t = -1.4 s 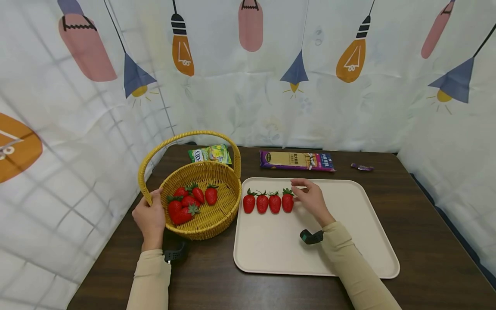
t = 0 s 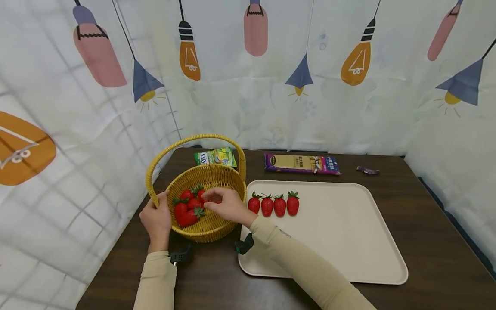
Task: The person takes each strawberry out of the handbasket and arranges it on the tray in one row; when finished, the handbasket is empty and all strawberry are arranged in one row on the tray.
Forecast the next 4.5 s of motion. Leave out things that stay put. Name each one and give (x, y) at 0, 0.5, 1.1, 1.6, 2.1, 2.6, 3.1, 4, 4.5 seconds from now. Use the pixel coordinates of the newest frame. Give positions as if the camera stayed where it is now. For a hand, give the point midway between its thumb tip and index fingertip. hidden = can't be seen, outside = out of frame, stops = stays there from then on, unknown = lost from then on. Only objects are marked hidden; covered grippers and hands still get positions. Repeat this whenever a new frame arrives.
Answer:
red strawberry: (188, 218) (188, 218) (187, 226) (189, 228) (193, 227) (195, 224) (196, 213) (228, 196) (251, 198)
right hand: (194, 203) (183, 206) (181, 223) (185, 231) (187, 233) (184, 230) (186, 215) (220, 192) (245, 193)

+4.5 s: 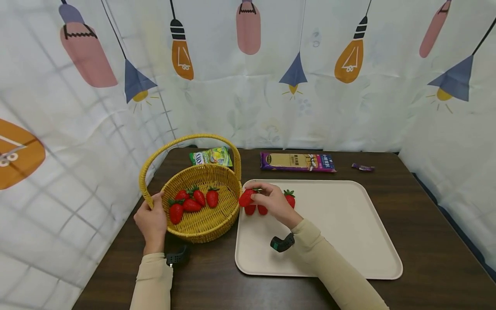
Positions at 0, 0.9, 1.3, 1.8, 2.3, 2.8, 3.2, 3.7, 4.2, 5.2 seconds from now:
red strawberry: (247, 198) (290, 191) (304, 189) (308, 198) (305, 202) (302, 204) stops
right hand: (240, 192) (283, 185) (299, 183) (302, 193) (300, 196) (297, 199) (297, 198) (300, 184) (255, 186) (202, 187)

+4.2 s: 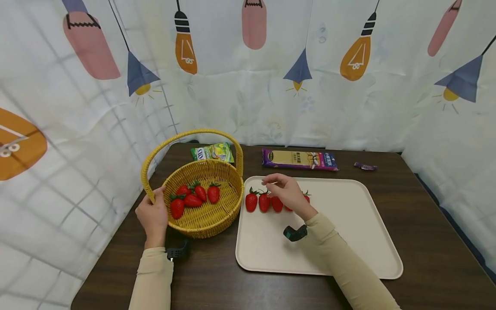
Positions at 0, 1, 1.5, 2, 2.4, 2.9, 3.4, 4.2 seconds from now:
red strawberry: (213, 194) (213, 194) (213, 196) (213, 205) (211, 212) (207, 220) (210, 207) (251, 202)
right hand: (257, 183) (203, 183) (200, 189) (197, 202) (196, 215) (196, 226) (195, 211) (241, 200)

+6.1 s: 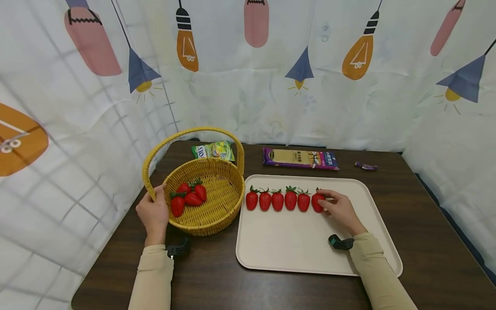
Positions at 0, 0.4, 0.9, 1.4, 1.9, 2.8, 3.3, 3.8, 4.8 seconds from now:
right hand: (312, 198) (312, 198) (316, 195) (308, 185) (259, 184) (204, 188) (190, 183) (188, 183) (187, 204)

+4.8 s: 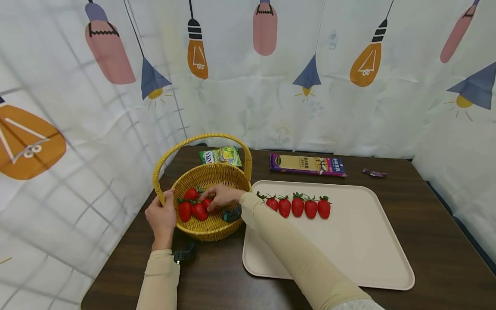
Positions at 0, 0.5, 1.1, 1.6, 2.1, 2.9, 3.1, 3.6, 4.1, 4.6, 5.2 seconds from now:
red strawberry: (208, 204) (209, 197) (220, 194) (253, 194) (287, 202) (328, 200) (336, 201) (342, 204) (339, 207) (337, 208) (335, 208)
right hand: (195, 207) (194, 197) (206, 192) (243, 191) (278, 199) (323, 195) (331, 196) (337, 200) (335, 203) stops

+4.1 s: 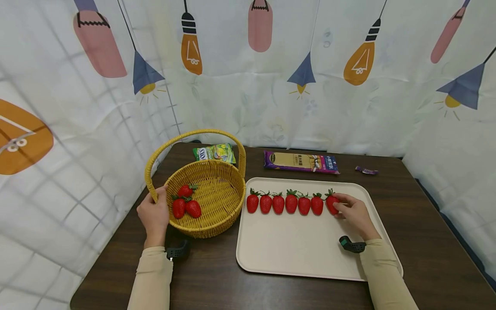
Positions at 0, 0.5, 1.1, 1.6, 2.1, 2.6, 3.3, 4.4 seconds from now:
right hand: (328, 200) (326, 201) (326, 202) (326, 193) (268, 182) (221, 186) (193, 188) (179, 210)

